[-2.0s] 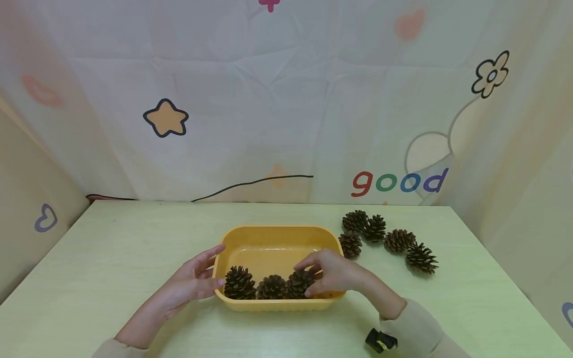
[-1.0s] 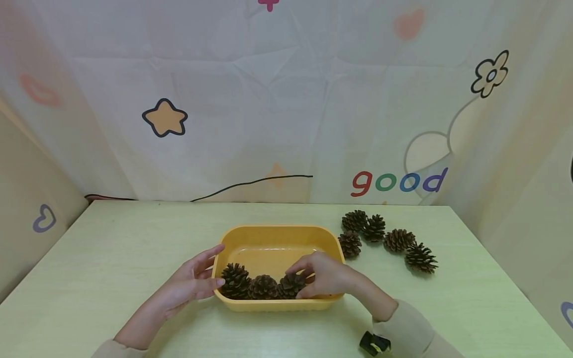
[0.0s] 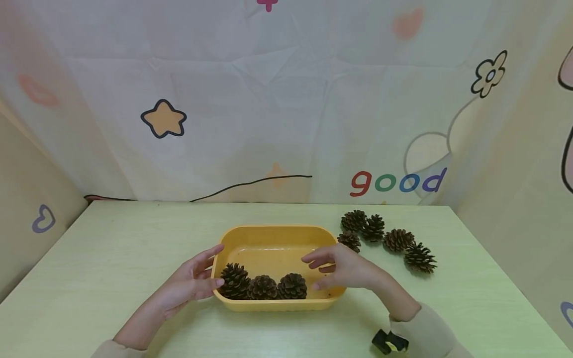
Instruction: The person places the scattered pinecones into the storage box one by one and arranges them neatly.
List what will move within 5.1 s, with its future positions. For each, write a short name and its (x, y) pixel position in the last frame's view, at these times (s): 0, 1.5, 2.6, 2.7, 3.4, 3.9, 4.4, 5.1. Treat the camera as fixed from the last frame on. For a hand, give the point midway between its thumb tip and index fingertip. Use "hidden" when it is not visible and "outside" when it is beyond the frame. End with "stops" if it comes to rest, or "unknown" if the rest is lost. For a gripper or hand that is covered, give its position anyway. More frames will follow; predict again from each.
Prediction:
right hand: (309, 266) (350, 236) (349, 231) (348, 232) (347, 233) (348, 233) (351, 233) (358, 232)

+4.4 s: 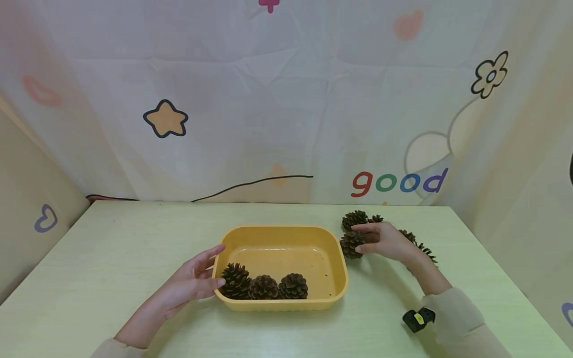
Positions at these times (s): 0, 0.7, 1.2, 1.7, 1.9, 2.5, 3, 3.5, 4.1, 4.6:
brown pinecone: (353, 245) (358, 244) (357, 245) (345, 252) (340, 255) (329, 262) (326, 268) (329, 272) (324, 280) (322, 281)
right hand: (352, 234) (359, 233) (358, 233) (347, 242) (343, 244) (332, 251) (328, 257) (330, 260) (325, 267) (320, 269)

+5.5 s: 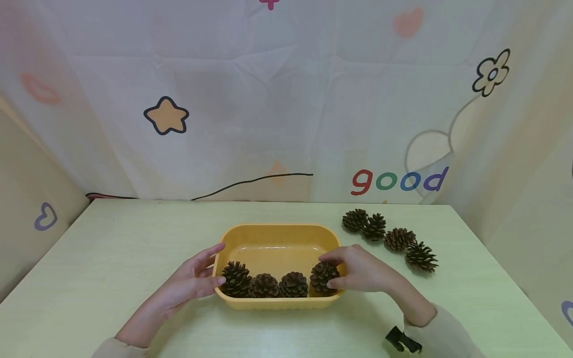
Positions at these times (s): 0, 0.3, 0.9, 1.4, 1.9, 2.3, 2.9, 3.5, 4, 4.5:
right hand: (323, 266) (320, 270) (319, 271) (319, 273) (326, 267) (344, 256) (385, 241) (413, 236) (418, 234) (417, 240)

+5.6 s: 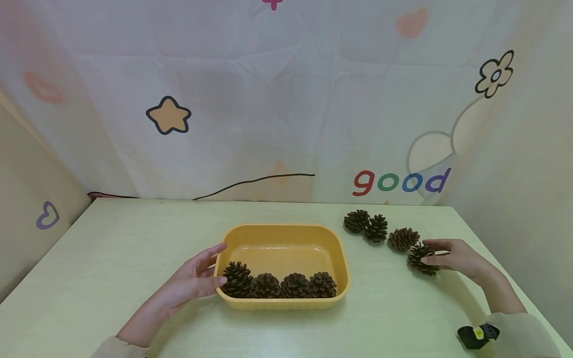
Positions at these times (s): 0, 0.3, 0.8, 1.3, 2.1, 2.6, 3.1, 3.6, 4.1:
brown pinecone: (423, 260) (423, 260) (425, 262) (409, 260) (370, 246) (344, 242) (326, 244) (302, 244) (279, 243)
right hand: (415, 245) (416, 246) (418, 247) (405, 243) (367, 233) (344, 231) (328, 232) (305, 232) (285, 232)

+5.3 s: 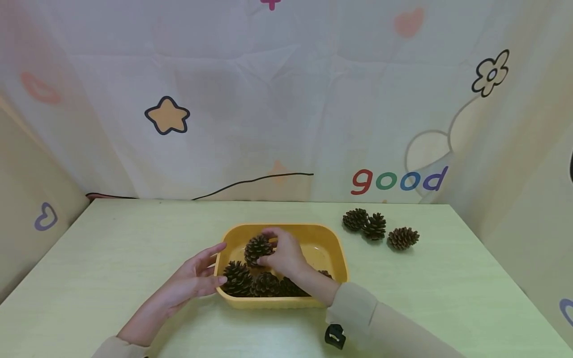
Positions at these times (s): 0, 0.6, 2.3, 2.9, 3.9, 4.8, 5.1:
brown pinecone: (259, 251) (256, 254) (241, 258) stops
right hand: (265, 242) (259, 247) (252, 251) (261, 253) (320, 238) (372, 223) (387, 219)

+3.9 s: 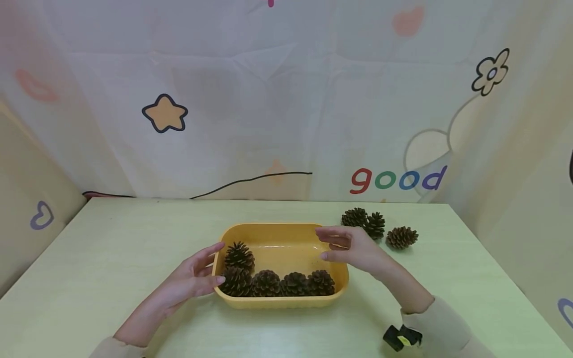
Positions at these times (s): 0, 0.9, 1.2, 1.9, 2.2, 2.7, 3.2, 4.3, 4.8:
right hand: (319, 237) (371, 222) (386, 218) (408, 216) (409, 218) (405, 223) (401, 228) (396, 230) (396, 230)

